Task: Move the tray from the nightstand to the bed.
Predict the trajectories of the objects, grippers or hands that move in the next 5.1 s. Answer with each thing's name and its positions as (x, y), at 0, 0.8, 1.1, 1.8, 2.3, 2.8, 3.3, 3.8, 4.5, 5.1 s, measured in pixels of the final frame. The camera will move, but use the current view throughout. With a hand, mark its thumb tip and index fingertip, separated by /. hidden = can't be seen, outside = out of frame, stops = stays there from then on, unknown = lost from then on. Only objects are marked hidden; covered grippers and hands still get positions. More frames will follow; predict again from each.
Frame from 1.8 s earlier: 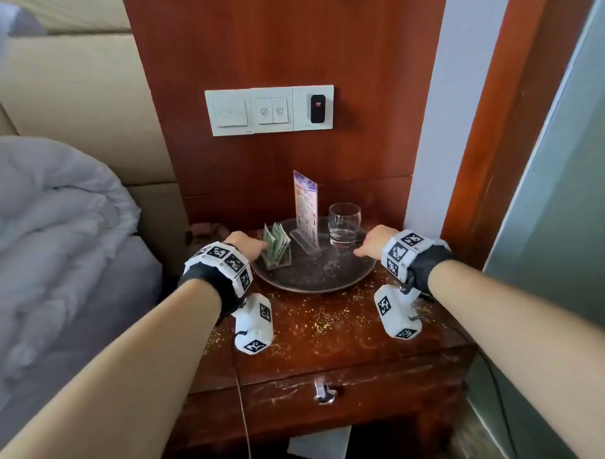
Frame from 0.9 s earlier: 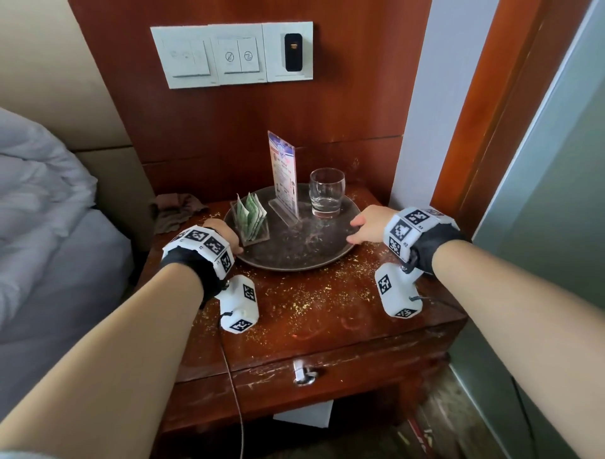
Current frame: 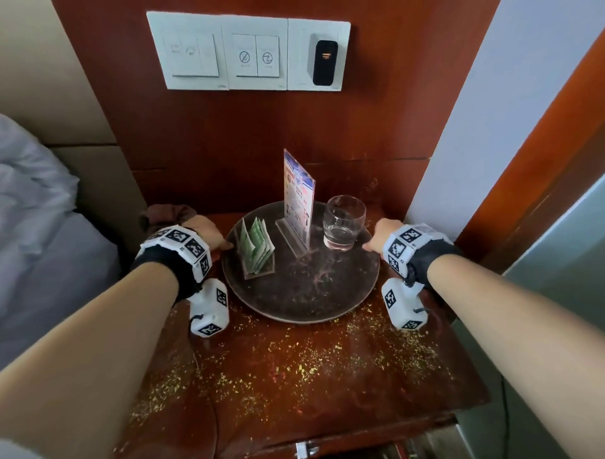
round dark serving tray: (301, 264) (304, 262) (308, 260) (289, 254) (212, 323) outside hidden hidden hidden hidden
left hand: (233, 246)/(221, 251) (231, 245)/(215, 254) (234, 271)/(209, 278) (201, 267)/(188, 278) (83, 343)/(54, 359) outside unknown

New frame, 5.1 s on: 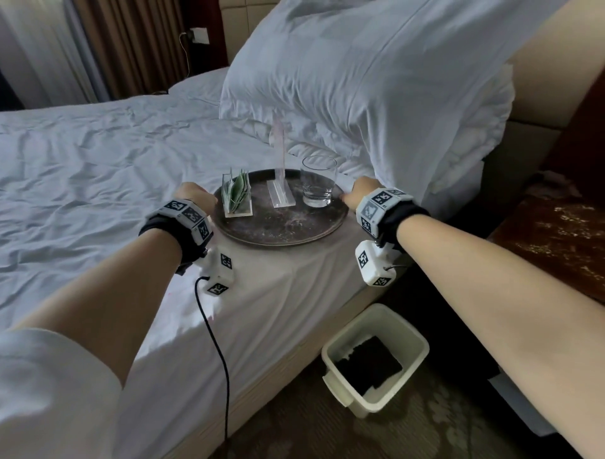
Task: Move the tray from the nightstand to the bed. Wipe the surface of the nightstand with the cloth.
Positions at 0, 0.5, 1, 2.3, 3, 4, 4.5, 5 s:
round dark serving tray: (280, 208) (293, 214) (293, 214) hidden hidden hidden hidden hidden
brown cloth: (551, 185) (551, 185) (551, 185) (551, 185) (539, 185) (602, 160) (576, 194) (574, 198)
left hand: (213, 204)/(212, 205) (247, 175)/(252, 180) (396, 193)/(403, 199) (527, 213)/(512, 209) (528, 216)/(498, 214) (522, 214)/(492, 204) (521, 216)/(491, 210) (522, 216)/(493, 210)
right hand: (339, 193)/(348, 197) (378, 190)/(390, 194) (525, 232)/(532, 239) (590, 197)/(585, 190) (549, 189)/(552, 173) outside (586, 194)/(577, 180) (577, 208)/(563, 200)

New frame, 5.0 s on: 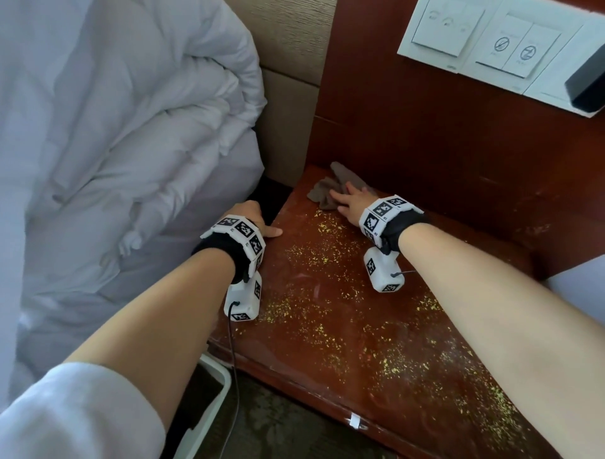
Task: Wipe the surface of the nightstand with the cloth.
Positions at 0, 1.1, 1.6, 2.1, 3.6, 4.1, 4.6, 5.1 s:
brown cloth: (338, 188) (489, 250) (496, 247) (498, 246) (498, 274) (498, 256) (495, 244) (501, 269)
left hand: (282, 232)/(259, 218) (427, 250)/(407, 216) (443, 240)/(427, 219) (439, 247)/(431, 219) (431, 248)/(427, 219) (430, 247)/(426, 218) (429, 247)/(425, 217) (435, 248)/(425, 203)
right hand: (339, 206)/(331, 190) (495, 267)/(484, 249) (496, 265)/(488, 246) (495, 265)/(491, 243) (499, 299)/(488, 274) (493, 276)/(486, 256) (493, 262)/(488, 241) (494, 293)/(491, 270)

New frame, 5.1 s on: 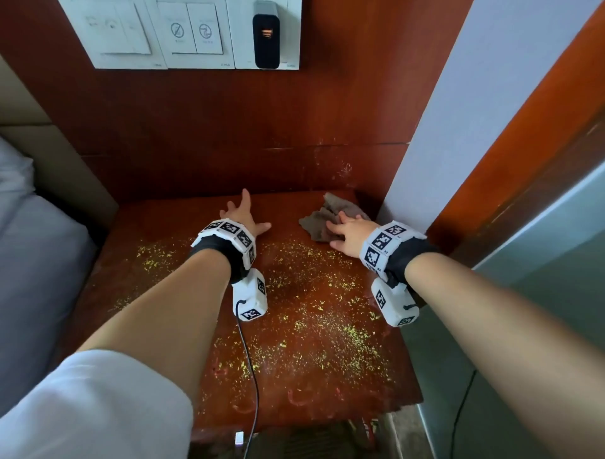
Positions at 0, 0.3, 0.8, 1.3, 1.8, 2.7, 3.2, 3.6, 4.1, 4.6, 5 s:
brown cloth: (332, 218) (337, 232) (343, 256) (335, 237) (330, 236) (313, 225) (308, 233) (304, 234) (298, 220) (331, 224) (347, 238)
left hand: (269, 228)/(246, 191) (250, 246)/(221, 211) (248, 279)/(226, 233) (253, 283)/(228, 234) (253, 282)/(227, 233) (253, 282)/(229, 233) (253, 277)/(228, 229) (255, 276)/(227, 230) (256, 275)/(227, 228) (257, 272)/(224, 225) (258, 270)/(225, 228)
right hand: (330, 242)/(326, 222) (336, 256)/(331, 233) (359, 268)/(333, 243) (338, 252)/(323, 226) (334, 254)/(319, 228) (317, 243)/(303, 217) (313, 254)/(299, 225) (312, 258)/(296, 229) (298, 238)/(290, 211) (326, 239)/(322, 211) (345, 254)/(338, 225)

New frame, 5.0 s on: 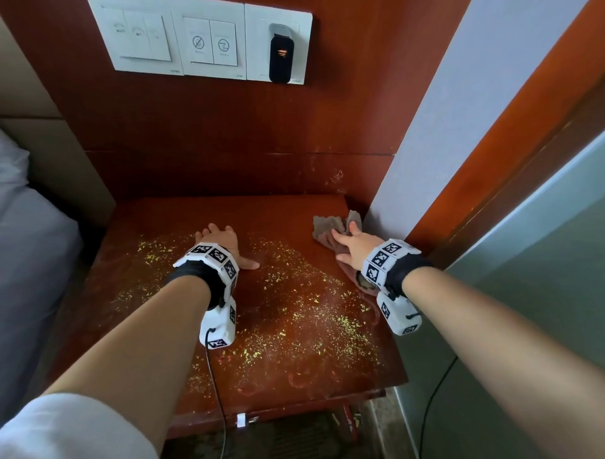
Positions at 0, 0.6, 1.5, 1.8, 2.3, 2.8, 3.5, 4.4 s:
brown cloth: (339, 238) (341, 252) (291, 232) (310, 240) (304, 238) (251, 237) (248, 232) (197, 246)
left hand: (257, 266)/(224, 226) (255, 266)/(225, 227) (256, 266)/(224, 226) (297, 238)/(268, 205) (321, 256)/(308, 218) (269, 256)/(253, 217) (267, 250)/(251, 212) (218, 264)/(200, 224)
right hand: (337, 253)/(331, 226) (342, 269)/(334, 240) (291, 246)/(284, 219) (338, 249)/(337, 220) (348, 247)/(338, 224) (311, 252)/(310, 220) (305, 251)/(303, 216) (266, 251)/(259, 217)

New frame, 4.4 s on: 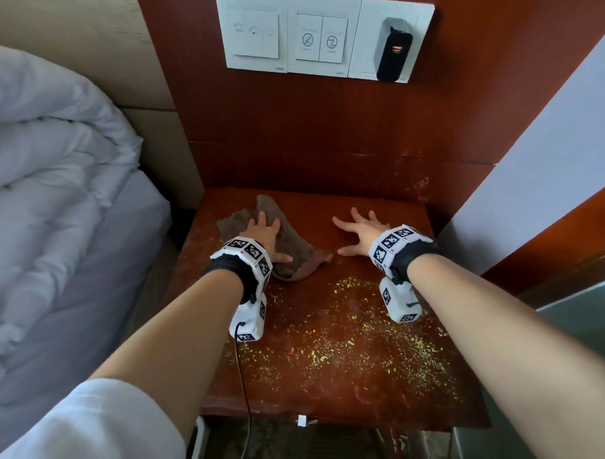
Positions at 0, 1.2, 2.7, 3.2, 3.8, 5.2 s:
brown cloth: (271, 239) (238, 249) (233, 252) (230, 250) (215, 271) (222, 249)
left hand: (290, 259)/(276, 218) (258, 270)/(241, 226) (253, 273)/(235, 229) (249, 271)/(231, 228) (224, 291)/(203, 246) (230, 265)/(209, 225)
right hand: (338, 253)/(333, 218) (316, 271)/(311, 233) (307, 265)/(310, 229) (307, 263)/(310, 227) stops

